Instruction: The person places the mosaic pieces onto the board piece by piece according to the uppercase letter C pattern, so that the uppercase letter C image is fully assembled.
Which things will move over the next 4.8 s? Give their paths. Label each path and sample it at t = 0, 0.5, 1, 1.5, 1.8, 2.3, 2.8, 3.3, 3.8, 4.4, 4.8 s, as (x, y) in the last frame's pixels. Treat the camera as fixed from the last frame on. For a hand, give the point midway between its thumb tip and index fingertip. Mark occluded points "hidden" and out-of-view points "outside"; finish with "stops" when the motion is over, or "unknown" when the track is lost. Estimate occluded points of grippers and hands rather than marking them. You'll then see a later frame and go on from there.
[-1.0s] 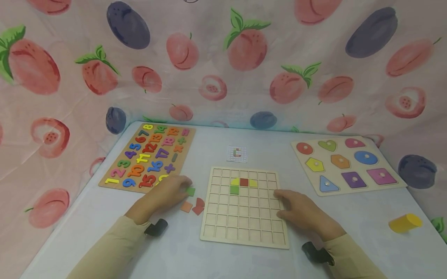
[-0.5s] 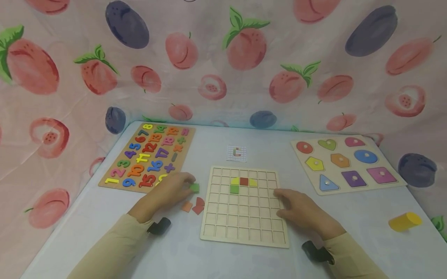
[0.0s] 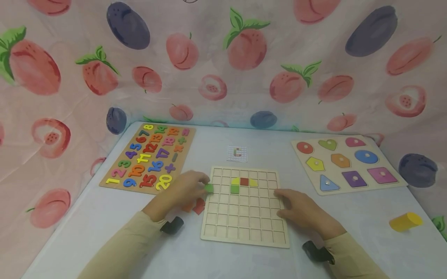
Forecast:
green square tile: (209, 188) (222, 193) (230, 197) (232, 197) stops
left hand: (211, 188) (223, 191) (231, 194) (233, 195) (234, 195) (235, 196) (234, 194) (221, 188) (211, 189) (199, 194) (198, 199)

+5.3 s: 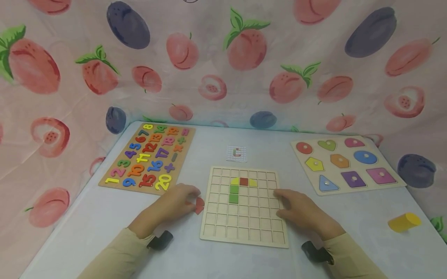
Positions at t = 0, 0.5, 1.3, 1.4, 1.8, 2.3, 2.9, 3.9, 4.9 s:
red quarter-circle tile: (200, 201) (201, 202) (200, 197) (200, 196) (200, 196) (200, 195) (197, 191) (200, 194) (222, 203)
left hand: (200, 200) (203, 198) (205, 197) (206, 197) (207, 197) (208, 198) (201, 189) (205, 193) (227, 202)

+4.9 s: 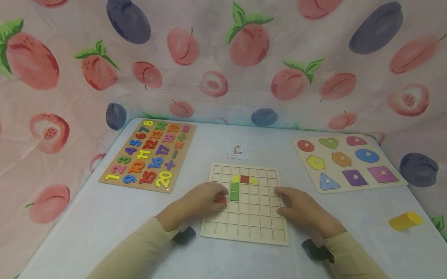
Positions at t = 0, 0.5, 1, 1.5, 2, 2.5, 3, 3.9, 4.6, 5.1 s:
red quarter-circle tile: (222, 201) (229, 209) (229, 209) (233, 206) stops
left hand: (227, 200) (234, 204) (233, 206) (236, 205) (237, 204) (236, 202) (240, 206) (238, 202) (227, 194) (214, 193)

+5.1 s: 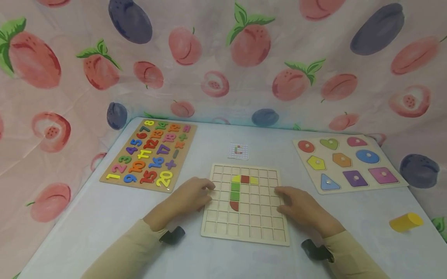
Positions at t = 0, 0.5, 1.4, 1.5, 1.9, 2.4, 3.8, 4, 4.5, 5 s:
orange square tile: hidden hidden (188, 203) (188, 203) (189, 202) (192, 197) (233, 201) (237, 203) (242, 206) (244, 206)
left hand: (214, 193) (204, 192) (193, 201) (192, 201) (191, 200) (196, 195) (234, 201) (239, 203) (244, 205) (246, 203)

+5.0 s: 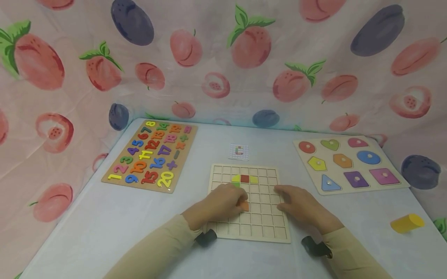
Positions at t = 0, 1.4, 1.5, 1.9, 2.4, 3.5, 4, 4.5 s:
red quarter-circle tile: (200, 207) (200, 207) (200, 207) (200, 207) (200, 207) (198, 198) (198, 194) (199, 193)
left hand: (247, 204) (230, 195) (225, 194) (212, 193) (206, 196) (202, 195) stops

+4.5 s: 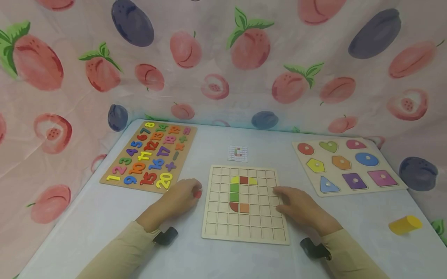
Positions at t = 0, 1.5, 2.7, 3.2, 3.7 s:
red quarter-circle tile: (198, 194) (211, 192) (243, 202) (252, 207) hidden
left hand: (202, 193) (214, 191) (244, 200) (254, 204) unknown

